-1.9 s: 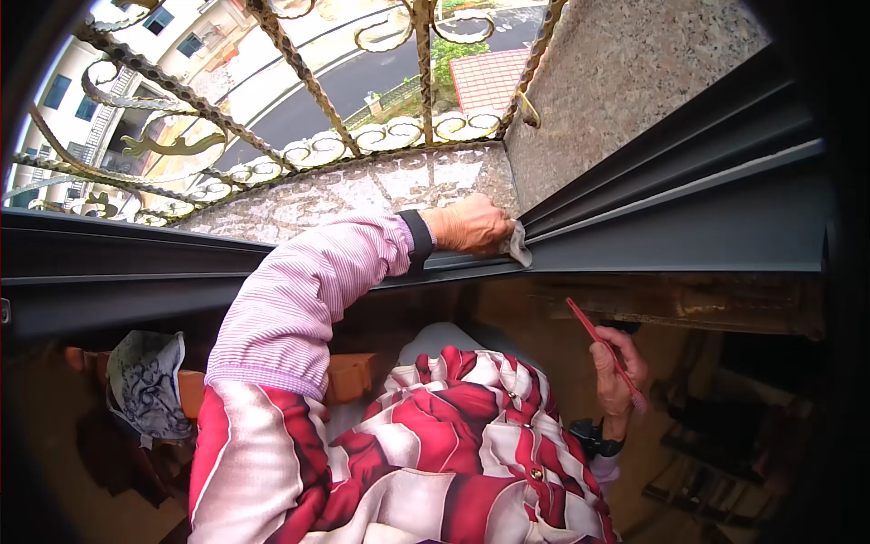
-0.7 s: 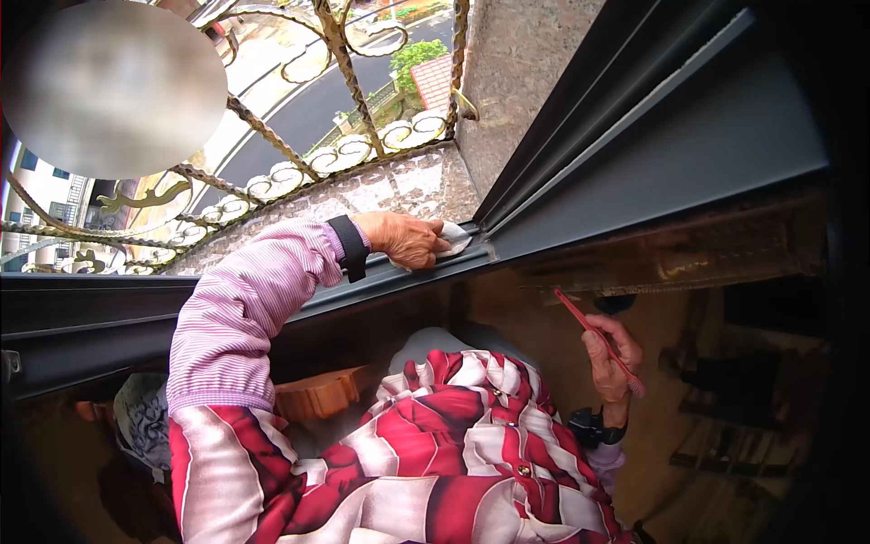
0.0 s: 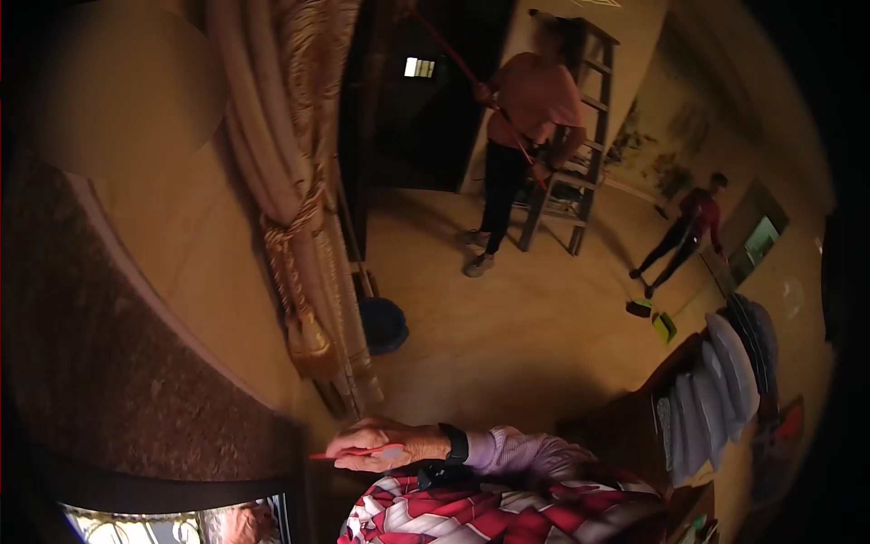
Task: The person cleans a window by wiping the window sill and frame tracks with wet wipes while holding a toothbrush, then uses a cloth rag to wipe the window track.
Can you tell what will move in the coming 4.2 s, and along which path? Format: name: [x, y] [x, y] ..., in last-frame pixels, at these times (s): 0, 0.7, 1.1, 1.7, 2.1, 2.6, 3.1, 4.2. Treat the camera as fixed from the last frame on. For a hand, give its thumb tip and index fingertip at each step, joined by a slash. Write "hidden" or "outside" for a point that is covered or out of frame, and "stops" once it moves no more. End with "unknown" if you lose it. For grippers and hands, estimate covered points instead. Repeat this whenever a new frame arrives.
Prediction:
red toothbrush: [356, 454] [363, 453] [359, 452] [365, 467] [369, 479] [363, 492] [361, 497] [353, 501]
left hand: [271, 515]/[266, 506] [281, 464]/[274, 451] [280, 464]/[271, 449] [282, 472]/[270, 453] [284, 479]/[270, 458] [270, 521]/[248, 501] outside outside
right hand: [342, 465]/[338, 458] [354, 466]/[352, 456] [350, 465]/[349, 456] [357, 480]/[355, 470] [362, 491]/[360, 483] [372, 504]/[363, 496] [352, 506]/[342, 498] [346, 508]/[335, 502]

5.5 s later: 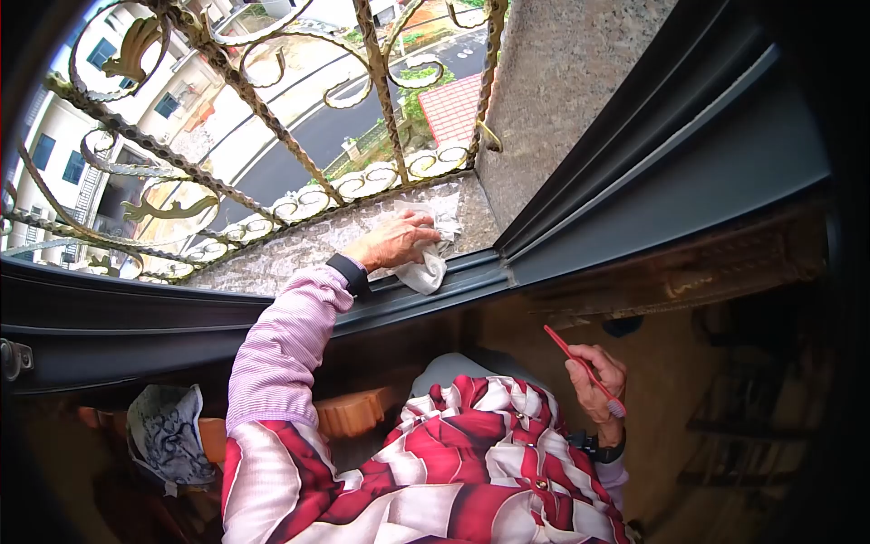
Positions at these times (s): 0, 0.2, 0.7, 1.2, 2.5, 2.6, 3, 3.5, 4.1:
white wet wipe: [427, 258] [429, 237] [475, 218] [425, 198] [321, 226] [325, 258] [295, 245] [331, 216] [287, 204]
red toothbrush: [585, 370] [583, 369] [575, 366] [567, 354] [563, 345] [566, 351] [566, 351] [602, 362] [603, 368]
left hand: [420, 258]/[436, 239] [421, 224]/[422, 219] [467, 243]/[472, 229] [419, 215]/[423, 202] [320, 234]/[315, 228] [304, 239]/[300, 236] [324, 252]/[311, 249] [339, 229]/[331, 202] [283, 178]/[299, 173]
right hand: [571, 364]/[575, 352] [570, 362]/[574, 351] [562, 362]/[565, 349] [554, 352]/[558, 337] [548, 349]/[551, 335] [550, 348]/[553, 334] [547, 348]/[550, 332] [586, 359]/[590, 344] [590, 366]/[595, 352]

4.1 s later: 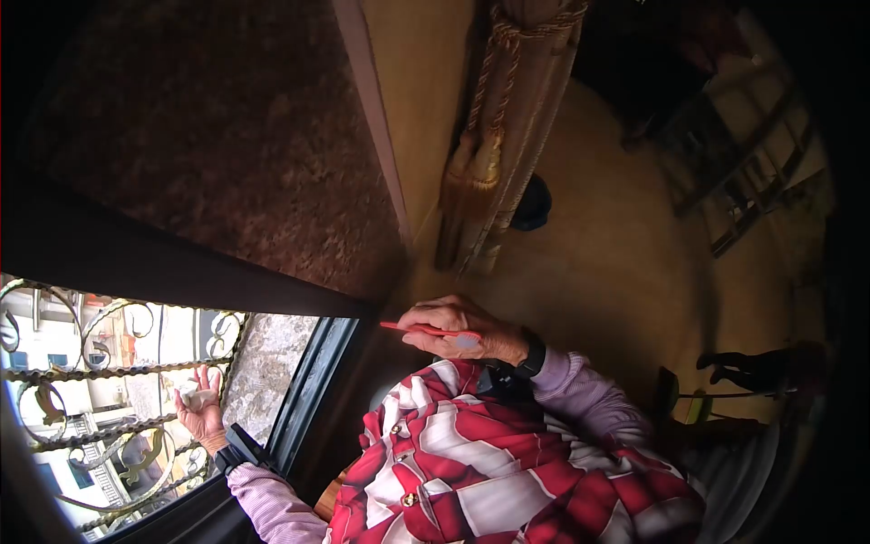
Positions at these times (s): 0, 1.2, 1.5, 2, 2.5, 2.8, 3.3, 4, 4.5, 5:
white wet wipe: [194, 397] [171, 311] [151, 306] [146, 306] [161, 308] [181, 310] [190, 321] [172, 337] [181, 323] [173, 427]
red toothbrush: [430, 332] [421, 325] [433, 318] [440, 315] [424, 325] [416, 333] [380, 349] [377, 342] [397, 338] [543, 286]
left hand: [178, 386]/[184, 374] [161, 319]/[161, 310] [138, 311]/[142, 306] [135, 301]/[141, 306] [165, 298]/[160, 300] [191, 305]/[184, 300] [196, 315]/[180, 316] [177, 333]/[177, 333] [188, 321]/[182, 323] [168, 430]/[138, 390]
right hand: [413, 342]/[409, 329] [405, 334]/[402, 323] [415, 327]/[412, 318] [424, 327]/[420, 319] [412, 333]/[408, 325] [408, 340]/[400, 332] [374, 359]/[369, 354] [372, 353]/[365, 346] [386, 349]/[385, 339] [526, 293]/[527, 286]

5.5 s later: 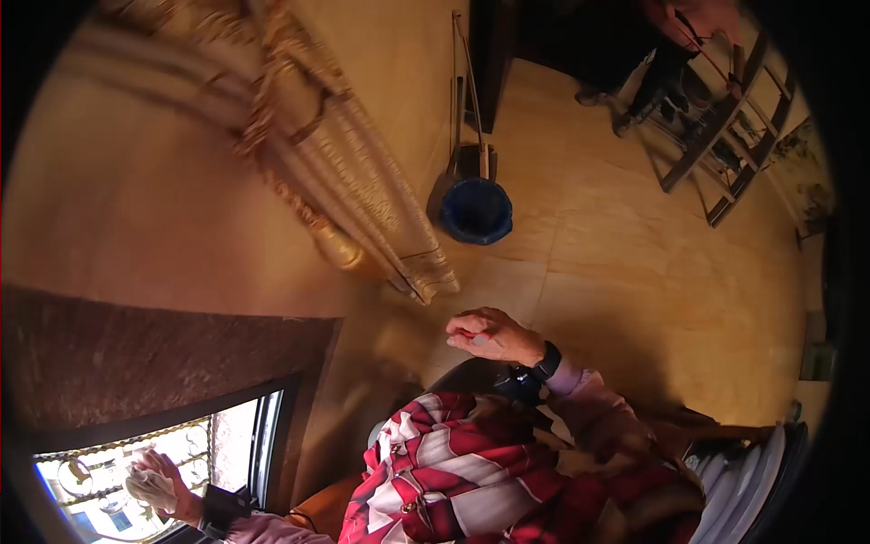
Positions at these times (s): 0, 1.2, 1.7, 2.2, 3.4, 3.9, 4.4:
white wet wipe: [151, 490] [223, 428] [196, 399] [173, 397] hidden hidden hidden
red toothbrush: [469, 336] [487, 290] hidden hidden outside outside outside
left hand: [155, 504]/[131, 463] [226, 436]/[224, 432] [194, 408]/[195, 399] [172, 391]/[173, 391] outside outside outside
right hand: [454, 342]/[459, 336] [467, 305]/[466, 299] [407, 349]/[411, 339] [359, 403]/[360, 392] outside outside outside/[243, 531]

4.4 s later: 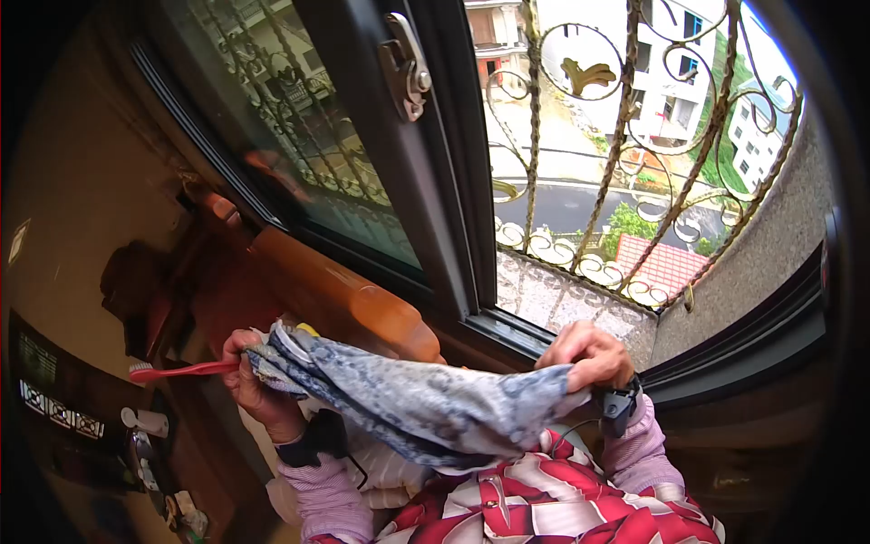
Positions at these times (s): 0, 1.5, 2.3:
red toothbrush: [188, 370] [459, 342] [456, 369]
blue-grey patterned cloth rag: [421, 401] [508, 382] [521, 369]
left hand: [244, 355]/[249, 340] [499, 354]/[495, 346] [495, 358]/[490, 356]
right hand: [572, 385]/[573, 388] [523, 344]/[533, 341] [553, 309]/[550, 318]

